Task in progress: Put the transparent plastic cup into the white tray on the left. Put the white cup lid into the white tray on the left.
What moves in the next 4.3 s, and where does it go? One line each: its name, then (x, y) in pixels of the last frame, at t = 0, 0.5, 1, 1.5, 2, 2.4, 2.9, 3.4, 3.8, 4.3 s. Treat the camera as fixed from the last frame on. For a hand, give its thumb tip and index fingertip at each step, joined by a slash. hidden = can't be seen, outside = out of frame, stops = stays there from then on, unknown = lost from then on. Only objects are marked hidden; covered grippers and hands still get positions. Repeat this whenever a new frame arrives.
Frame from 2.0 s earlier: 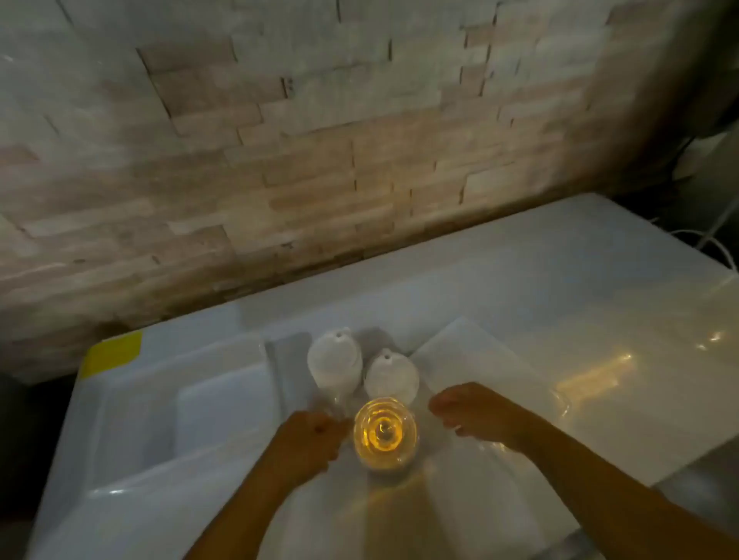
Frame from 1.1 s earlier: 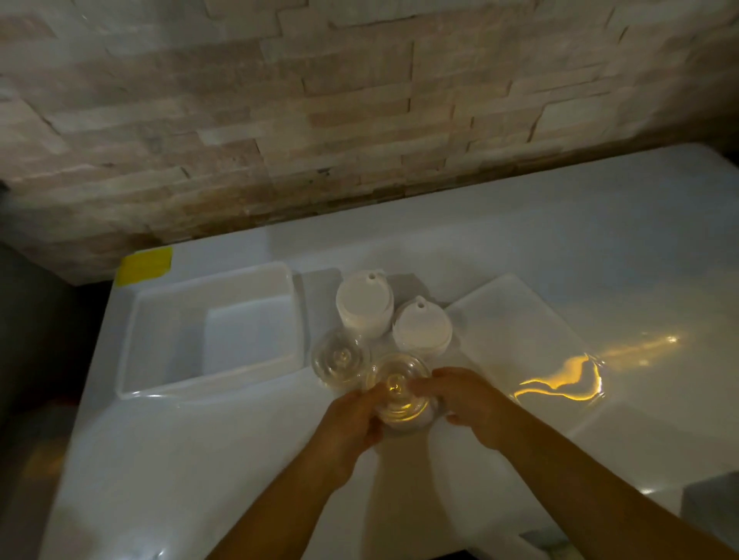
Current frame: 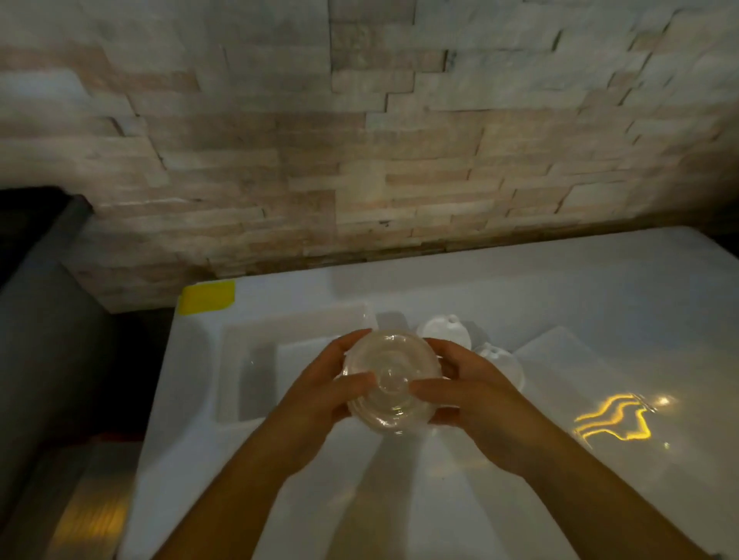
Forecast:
stack of clear plastic cups: (393, 380) (320, 336) (338, 350) (325, 352) (333, 335) stops
stack of white cup lids: (445, 335) (445, 335) (445, 335) (445, 335) (445, 335) (445, 335) (444, 340) (438, 332) (443, 317) (386, 312)
left hand: (374, 377)/(377, 336) (318, 339)/(322, 314) (336, 342)/(333, 340) (326, 346)/(323, 350) (328, 341)/(326, 347) (320, 333)/(303, 343) (433, 327)/(410, 316) (444, 318)/(426, 325) (448, 308)/(419, 301) (385, 314)/(353, 301)
right hand: (406, 388)/(404, 348) (332, 328)/(337, 318) (380, 367)/(374, 351) (377, 378)/(374, 356) (370, 379)/(354, 374) (389, 375)/(385, 371) (452, 360)/(458, 354) (440, 341)/(447, 334) (451, 324)/(461, 311) (401, 317)/(404, 295)

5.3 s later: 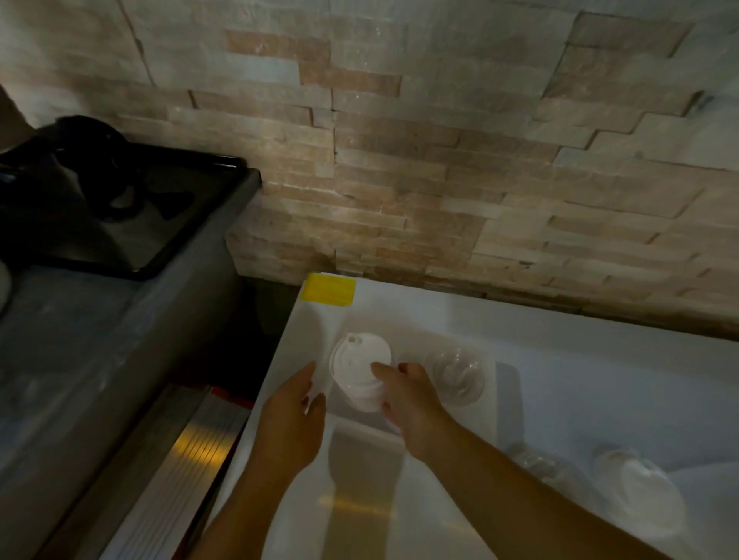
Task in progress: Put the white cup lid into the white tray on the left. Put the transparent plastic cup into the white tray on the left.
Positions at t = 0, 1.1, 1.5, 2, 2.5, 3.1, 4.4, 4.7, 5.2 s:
stack of clear plastic cups: (543, 470) (543, 470) (543, 470) (543, 470) (542, 503) (520, 547) (460, 407) (455, 408) (453, 419)
left hand: (324, 393)/(325, 377) (322, 399)/(326, 383) (332, 386)/(341, 384) (471, 499)/(462, 475) (538, 530)/(541, 539) outside/(529, 558) (457, 397)/(437, 373) (438, 357)/(427, 372) (459, 378)/(449, 390)
right hand: (368, 365)/(385, 366) (380, 372)/(379, 371) (394, 367)/(394, 360) (585, 458)/(578, 438) (557, 491)/(547, 476) (537, 557)/(536, 511) (468, 417)/(473, 374) (470, 421)/(468, 376) (466, 443)/(458, 395)

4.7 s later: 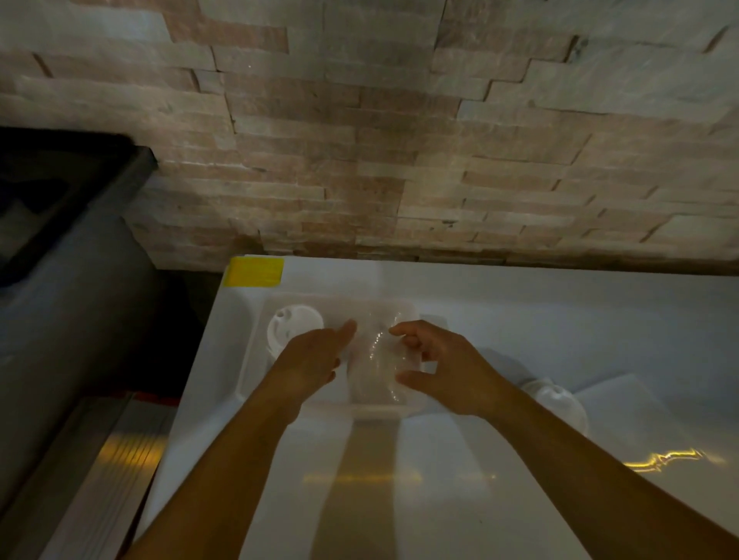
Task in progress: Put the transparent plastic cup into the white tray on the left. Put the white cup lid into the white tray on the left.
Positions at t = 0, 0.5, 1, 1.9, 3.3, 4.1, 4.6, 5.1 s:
stack of white cup lids: (559, 406) (559, 406) (559, 406) (559, 416) (496, 407) (300, 370) (288, 371) (287, 381)
left hand: (357, 323)/(352, 339) (382, 340)/(377, 353) (375, 348)/(352, 339) (549, 410)/(542, 415) (495, 444)/(465, 407) (285, 402)/(273, 350) (277, 384)/(279, 335) (285, 396)/(292, 360)
right hand: (393, 379)/(385, 336) (392, 400)/(383, 357) (437, 403)/(433, 358) (586, 434)/(587, 417) (520, 438)/(527, 392) (332, 400)/(340, 322) (298, 386)/(287, 341) (296, 384)/(296, 372)

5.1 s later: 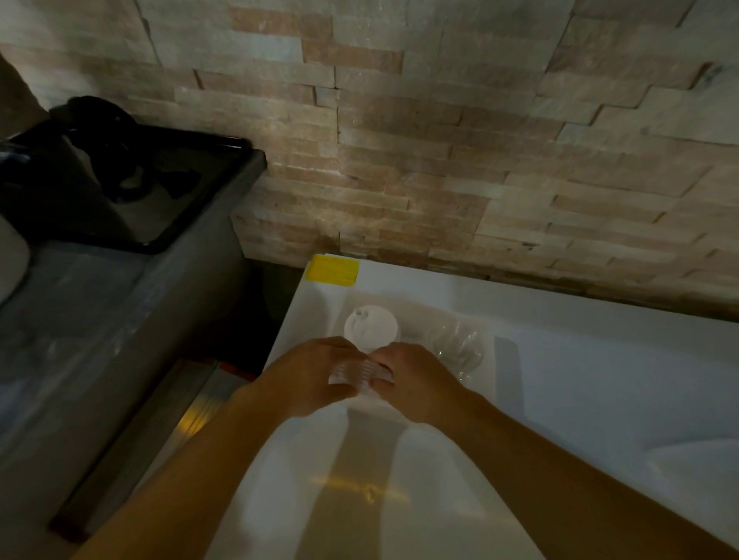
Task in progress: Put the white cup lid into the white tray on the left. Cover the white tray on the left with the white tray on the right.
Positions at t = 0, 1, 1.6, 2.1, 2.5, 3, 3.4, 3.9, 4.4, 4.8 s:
flat translucent white tray cover: (700, 485) (700, 485) (700, 485) outside outside outside outside (612, 467) (451, 461) (411, 391)
left hand: (358, 387)/(368, 355) (357, 368)/(365, 360) (563, 473)/(569, 473) (730, 552)/(731, 551) outside outside/(693, 504) outside (628, 392)/(649, 401) (385, 368)/(385, 373) (343, 291)/(342, 314)
right hand: (370, 378)/(369, 367) (427, 374)/(417, 369) (701, 467)/(685, 463) outside outside outside outside outside (564, 414)/(571, 411) (507, 346)/(510, 357)

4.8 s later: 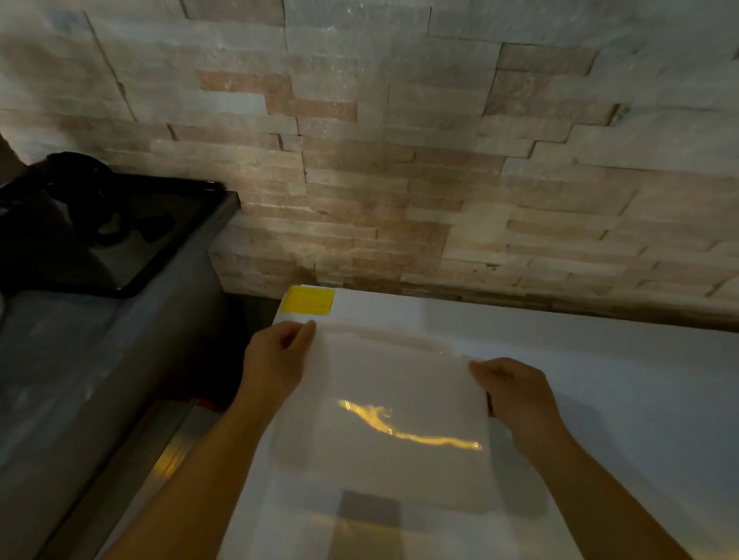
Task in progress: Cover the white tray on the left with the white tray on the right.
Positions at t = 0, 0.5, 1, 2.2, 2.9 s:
flat translucent white tray cover: (383, 416) (389, 394) (386, 401) (374, 403) (375, 401)
left hand: (310, 323)/(311, 344) (321, 309)/(316, 332) (324, 313)/(325, 329) (352, 442)/(367, 390) (347, 444)/(367, 392)
right hand: (468, 365)/(471, 376) (449, 335)/(451, 345) (454, 346)/(452, 353) (391, 406)/(392, 373) (384, 452)/(389, 400)

